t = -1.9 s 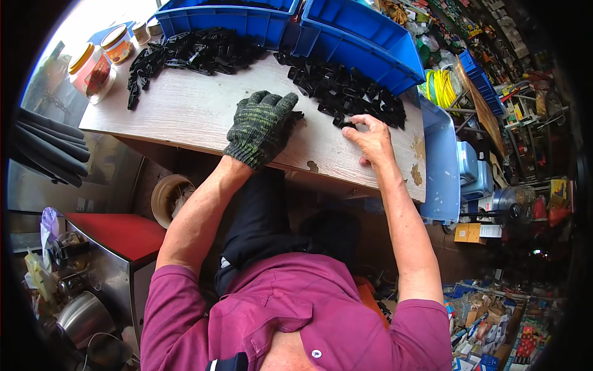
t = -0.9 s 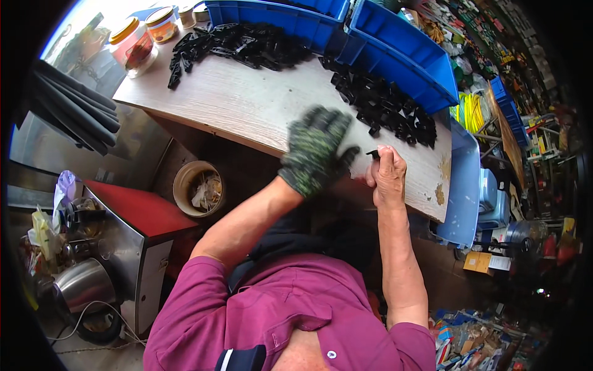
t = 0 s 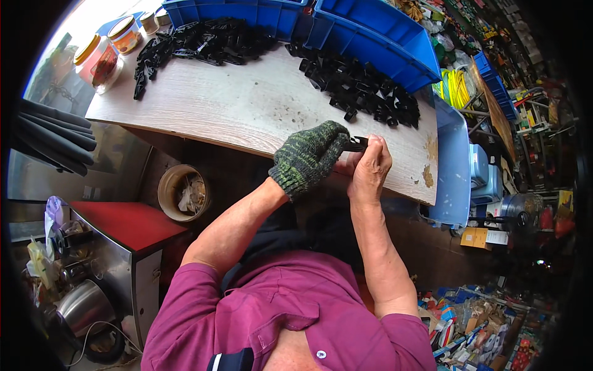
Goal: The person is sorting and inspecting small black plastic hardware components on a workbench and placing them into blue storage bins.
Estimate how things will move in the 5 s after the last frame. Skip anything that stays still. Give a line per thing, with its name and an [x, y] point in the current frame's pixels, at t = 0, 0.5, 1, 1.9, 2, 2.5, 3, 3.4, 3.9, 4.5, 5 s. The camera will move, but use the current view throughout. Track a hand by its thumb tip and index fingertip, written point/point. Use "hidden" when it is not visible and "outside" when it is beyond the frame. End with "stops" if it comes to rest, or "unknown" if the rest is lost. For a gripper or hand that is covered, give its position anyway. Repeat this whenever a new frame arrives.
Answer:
long black plastic piece: [352, 146] [351, 145] [349, 145] [434, 149] hidden hidden hidden hidden hidden hidden hidden
small black plastic clip: [361, 141] [361, 142] [361, 143] [437, 155] hidden hidden hidden hidden hidden hidden hidden
long black plastic piece: hidden hidden hidden [214, 90] [235, 97] [277, 103] [277, 102] [269, 106] [269, 106] [277, 102] [342, 146]
small black plastic clip: hidden hidden hidden [390, 121] [390, 121] [390, 121] [390, 121] [382, 132] [368, 134] [346, 137] [357, 137]
left hand: [339, 143]/[340, 135] [354, 153]/[353, 133] [149, 77]/[138, 82] [215, 87]/[215, 60] [235, 92]/[233, 70] [270, 107]/[268, 96] [267, 106]/[263, 95] [306, 129]/[305, 113] [346, 148]/[347, 128] [283, 110]/[272, 92] [330, 143]/[329, 134]
right hand: [374, 135]/[363, 142] [374, 139]/[368, 152] [374, 133]/[362, 142] [444, 148]/[440, 152] [429, 140]/[429, 143] [389, 123]/[394, 122] [389, 125]/[393, 125] [385, 127]/[386, 133] [358, 126]/[356, 133] [357, 126]/[351, 148] [371, 132]/[359, 147]

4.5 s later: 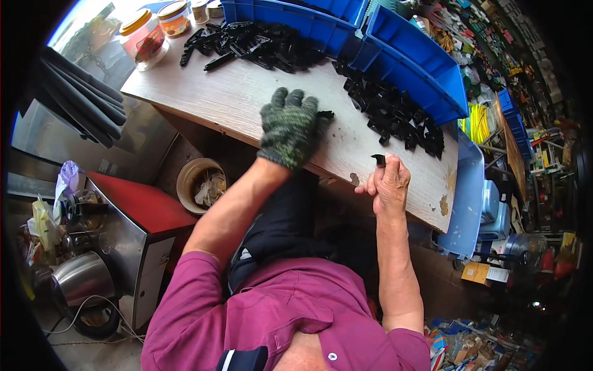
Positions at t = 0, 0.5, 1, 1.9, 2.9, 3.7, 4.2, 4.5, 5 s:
long black plastic piece: [323, 116] [377, 168] [383, 166] hidden hidden hidden hidden hidden hidden
small black plastic clip: [384, 140] [384, 140] [384, 140] [384, 140] [384, 150] [386, 154] stops
long black plastic piece: hidden hidden hidden hidden hidden hidden hidden [295, 87] [302, 103]
left hand: [326, 124]/[318, 106] [366, 162]/[365, 154] [379, 165]/[383, 150] [369, 161]/[371, 148] [382, 143]/[379, 139] [296, 73]/[297, 62] [306, 87]/[314, 74] [274, 83]/[286, 74] [301, 102]/[298, 90]
right hand: [391, 151]/[382, 170] [402, 158]/[390, 170] [395, 163]/[387, 178] [398, 142]/[398, 150] [394, 146]/[384, 149] [396, 147]/[387, 160] stops

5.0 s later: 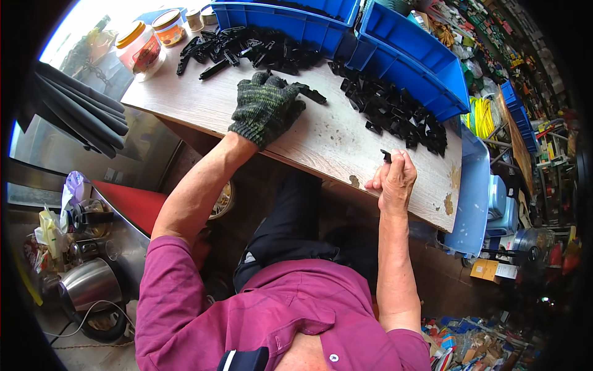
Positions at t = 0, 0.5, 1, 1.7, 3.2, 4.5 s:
small black plastic clip: [385, 155] [389, 156] [393, 156] hidden [455, 166] [455, 166]
long black plastic piece: [298, 106] [301, 105] [376, 165] hidden [451, 162] [451, 162]
small black plastic clip: [373, 127] [373, 127] [373, 127] [373, 127] [373, 127] [375, 144]
left hand: [298, 104]/[294, 93] [293, 112]/[293, 99] [362, 160]/[364, 150] [387, 165]/[387, 151] [362, 134]/[370, 120] [286, 79]/[279, 77]
right hand: [397, 150]/[390, 164] [400, 150]/[389, 162] [403, 152]/[392, 162] [403, 156]/[400, 173] [376, 130]/[375, 132] [386, 137]/[379, 150]

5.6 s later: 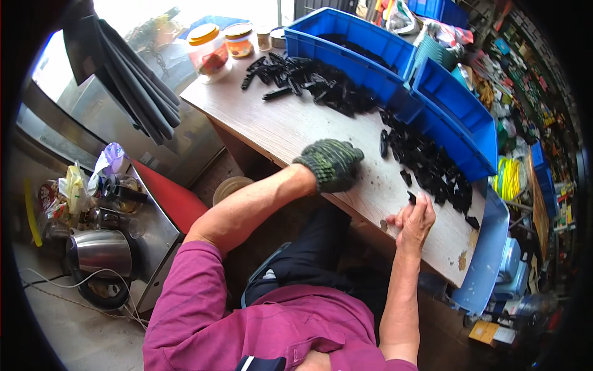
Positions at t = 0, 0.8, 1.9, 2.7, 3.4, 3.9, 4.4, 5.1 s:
long black plastic piece: hidden [405, 202] [475, 224] hidden hidden hidden hidden hidden
small black plastic clip: [411, 198] [413, 198] [478, 230] hidden hidden hidden hidden hidden
left hand: [349, 172]/[351, 164] [394, 200]/[396, 190] [407, 209]/[413, 192] [400, 188]/[408, 175] [393, 185]/[398, 179] [394, 188]/[402, 179] [391, 177]/[398, 164] [393, 182]/[398, 166]
right hand: [422, 192]/[412, 204] [423, 194]/[412, 204] [483, 225]/[474, 230] [472, 219]/[476, 221] [417, 198]/[419, 196] [404, 188]/[402, 188] [401, 186]/[403, 186] [402, 176]/[407, 181]

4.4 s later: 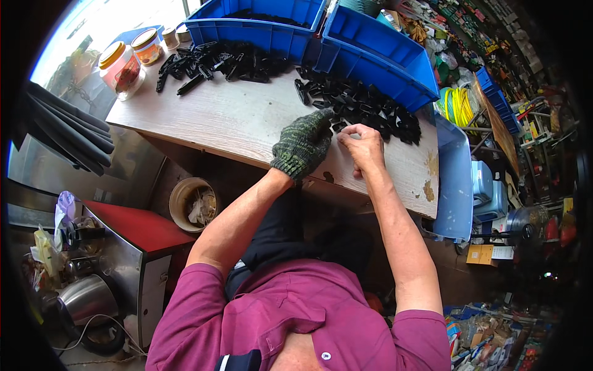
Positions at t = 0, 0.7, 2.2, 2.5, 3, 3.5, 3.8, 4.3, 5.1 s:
long black plastic piece: [301, 91] [301, 91] [312, 109] [326, 116] [346, 146] [353, 151] [406, 145] hidden hidden
small black plastic clip: [337, 127] hidden [351, 142] [357, 141] [355, 143] [358, 151] [411, 150] hidden hidden
left hand: [325, 131]/[330, 115] [329, 135]/[329, 117] [301, 111]/[310, 97] [315, 125]/[313, 118] [336, 149]/[337, 140] [347, 147]/[349, 137] [332, 122]/[335, 115] [336, 131]/[336, 125] [342, 135]/[342, 127]
right hand: [340, 137]/[343, 136] [338, 127]/[347, 130] [360, 135]/[352, 146] [368, 135]/[355, 143] [366, 140]/[355, 148] [371, 143]/[363, 154] [420, 147]/[409, 156] [401, 144]/[398, 147] [351, 137]/[346, 141]

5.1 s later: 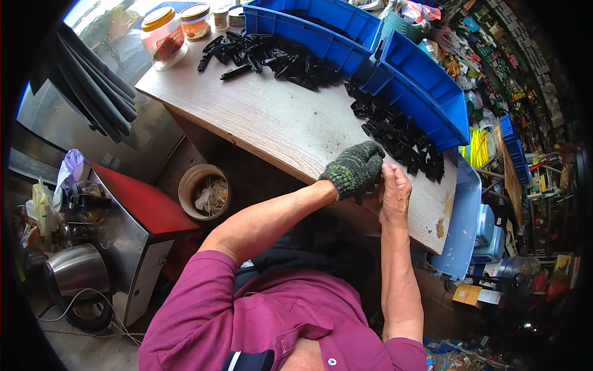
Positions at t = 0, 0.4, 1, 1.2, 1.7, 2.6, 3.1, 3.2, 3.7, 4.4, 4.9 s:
long black plastic piece: hidden hidden [364, 153] [382, 180] hidden hidden hidden hidden hidden hidden hidden
long black plastic piece: hidden hidden hidden hidden hidden hidden hidden hidden hidden [344, 120] [343, 151]
left hand: [377, 161]/[377, 151] [298, 85]/[298, 74] [354, 157]/[353, 148] [371, 178]/[371, 168] [383, 175]/[385, 161] [364, 126]/[364, 122] [387, 170]/[391, 162] [388, 172]/[391, 163] [332, 86]/[329, 74] [340, 121]/[340, 111] [346, 152]/[346, 138]
right hand: [385, 164]/[378, 167] [392, 163]/[385, 177] [401, 168]/[390, 177] [403, 171]/[391, 174] [398, 175]/[389, 183] [469, 208]/[459, 210] [403, 168]/[390, 176] [402, 168]/[389, 176] [408, 174]/[394, 189] [405, 175]/[394, 185] [406, 176]/[394, 181]

